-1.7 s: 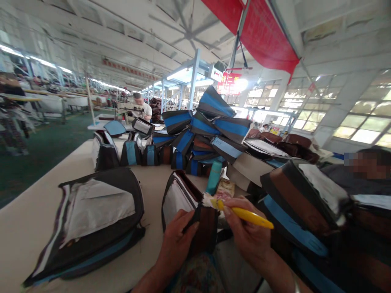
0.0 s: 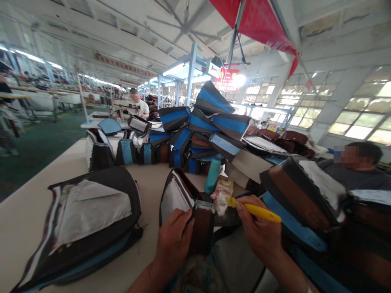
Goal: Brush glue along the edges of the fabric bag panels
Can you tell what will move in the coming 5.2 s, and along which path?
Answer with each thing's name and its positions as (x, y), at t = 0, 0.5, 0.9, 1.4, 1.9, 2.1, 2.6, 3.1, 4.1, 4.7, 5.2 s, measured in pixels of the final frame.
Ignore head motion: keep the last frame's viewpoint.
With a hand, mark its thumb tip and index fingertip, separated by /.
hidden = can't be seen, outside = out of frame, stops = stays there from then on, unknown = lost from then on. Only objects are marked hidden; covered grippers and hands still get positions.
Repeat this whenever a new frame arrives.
yellow-handled glue brush: (248, 208) (234, 202) (223, 209) (240, 205) (201, 233) (199, 223) (220, 203) (197, 214) (301, 228) (253, 229) (235, 216)
dark fabric bag with brown and royal blue side stripes: (186, 210) (186, 214) (188, 214) (187, 224) (180, 233) (174, 235) (173, 242) (173, 239) (187, 233) (181, 219) (178, 218)
left hand: (192, 221)/(197, 214) (205, 231)/(209, 225) (208, 237)/(212, 230) (176, 217)/(182, 212) (162, 232)/(160, 206) (163, 230)/(161, 215) (159, 215)/(160, 214) (161, 213)/(163, 214) (182, 177)/(181, 175) (176, 270)/(174, 235) (190, 242)/(196, 240)
right hand: (239, 205)/(236, 205) (223, 205)/(222, 208) (216, 208)/(214, 211) (246, 198)/(244, 202) (210, 215)/(207, 225) (207, 210)/(201, 217) (214, 199)/(213, 199) (195, 212)/(189, 210) (298, 225)/(299, 225) (256, 222)/(254, 225) (232, 207)/(233, 209)

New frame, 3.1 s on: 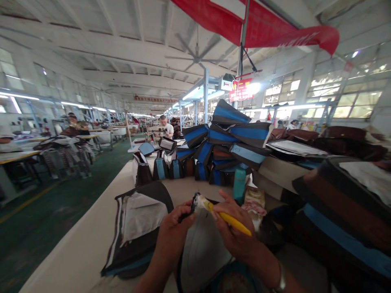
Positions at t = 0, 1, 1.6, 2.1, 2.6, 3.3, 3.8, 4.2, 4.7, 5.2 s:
yellow-handled glue brush: (224, 216) (351, 242) (290, 241) (263, 222) (235, 215) (243, 214) (238, 218) (239, 212) (234, 219) (229, 216)
dark fabric bag with brown and royal blue side stripes: (206, 240) (220, 242) (212, 226) (209, 225) (207, 227) (208, 226) (208, 227) (208, 228) (208, 228) (208, 242)
left hand: (194, 216)/(196, 217) (209, 187)/(207, 185) (212, 272)/(207, 241) (222, 248)/(228, 247) (218, 247)/(221, 255) (217, 247)/(221, 250) (225, 250)/(228, 245) (228, 252)/(230, 246) (223, 253)/(227, 246) (187, 252)/(188, 253)
right hand: (222, 215)/(216, 212) (346, 237)/(349, 239) (292, 234)/(291, 238) (258, 213)/(260, 216) (231, 206)/(232, 212) (239, 207)/(240, 213) (232, 215)/(233, 221) (228, 215)/(231, 220) (228, 219)/(229, 223) unknown

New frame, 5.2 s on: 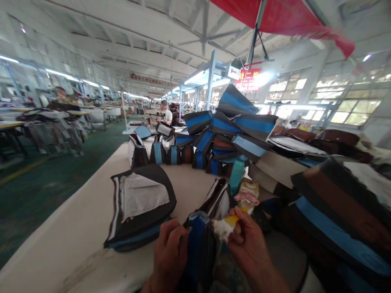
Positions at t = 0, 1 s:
yellow-handled glue brush: (232, 202) (224, 196)
left hand: (185, 232)/(186, 233) (199, 227)/(202, 221)

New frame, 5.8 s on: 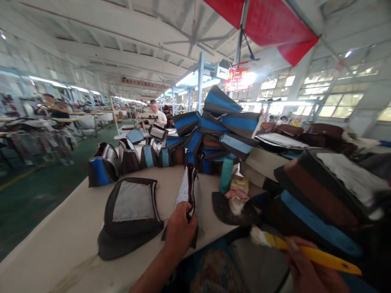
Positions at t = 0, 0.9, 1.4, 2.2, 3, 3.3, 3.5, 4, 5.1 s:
yellow-handled glue brush: hidden (242, 197) (246, 208) (229, 206) (234, 224) (241, 228) (239, 228) (248, 220) (231, 221)
dark fabric bag with light blue stripe and patterned lining: (185, 203) (185, 202) (185, 202) (194, 205) (195, 207) (196, 208) (195, 208) (195, 208) (193, 211)
left hand: (192, 215)/(193, 210) (175, 225)/(172, 210) (180, 216)/(180, 213) (205, 215)/(208, 215) (207, 220)/(210, 221) (207, 219)/(209, 221) (206, 218)/(208, 219) (205, 218)/(207, 216) (208, 226)/(211, 220)

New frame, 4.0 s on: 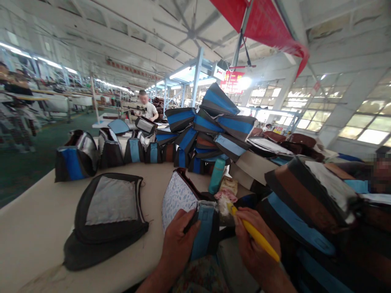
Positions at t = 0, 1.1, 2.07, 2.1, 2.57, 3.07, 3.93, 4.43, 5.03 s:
yellow-handled glue brush: (247, 226) (230, 228) (231, 230) (231, 230) (222, 221) (202, 211) hidden hidden (240, 228)
dark fabric bag with light blue stripe and patterned lining: (188, 212) (185, 215) (173, 215) (173, 215) (174, 222) (174, 225) (194, 219) (167, 224) (166, 224)
left hand: (199, 223)/(201, 220) (201, 232)/(204, 225) (187, 251)/(169, 236) (186, 247)/(171, 233) (175, 238)/(180, 227) (173, 244)/(177, 234) (160, 193)/(165, 190) (179, 177)/(177, 174) (150, 264)/(151, 236)
right hand: (239, 223)/(236, 216) (220, 225)/(214, 225) (229, 227)/(227, 227) (229, 227)/(227, 227) (218, 215)/(217, 219) (201, 203)/(198, 208) unknown

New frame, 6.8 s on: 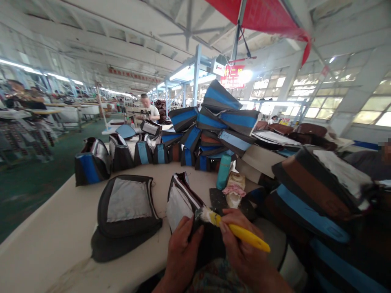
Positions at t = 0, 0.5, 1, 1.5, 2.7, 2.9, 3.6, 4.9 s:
yellow-handled glue brush: (234, 229) (251, 216) (242, 210) (235, 206) (240, 207) (231, 210) (226, 210) (225, 212)
dark fabric bag with light blue stripe and patterned lining: (191, 213) (192, 215) (192, 216) (192, 218) (195, 219) (195, 220) (193, 221) (194, 229)
left hand: (203, 228)/(206, 231) (202, 230)/(204, 232) (203, 234)/(204, 229) (204, 239)/(206, 236) (211, 241)/(214, 241) (211, 241)/(213, 242) (209, 243)/(211, 247) (186, 235)/(189, 223)
right hand: (232, 226)/(227, 223) (242, 213)/(240, 213) (244, 204)/(247, 214) (228, 199)/(231, 205) (230, 202)/(234, 209) (225, 205)/(231, 214) (218, 209)/(223, 216) (221, 200)/(224, 205)

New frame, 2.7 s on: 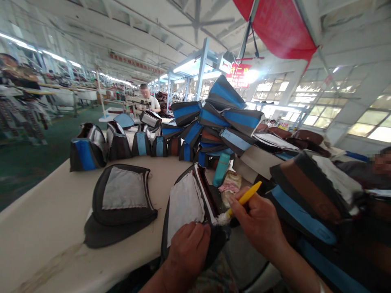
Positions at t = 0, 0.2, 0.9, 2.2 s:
yellow-handled glue brush: (239, 203) (230, 205) (224, 205) (224, 206)
dark fabric bag with light blue stripe and patterned lining: (192, 212) (192, 213) (190, 214) (192, 221)
left hand: (207, 234)/(210, 234) (207, 234)/(209, 235) (205, 235)/(206, 239) (183, 226)/(187, 215)
right hand: (230, 198)/(233, 205) (224, 200)/(229, 209) (218, 204)/(221, 210) (222, 195)/(223, 199)

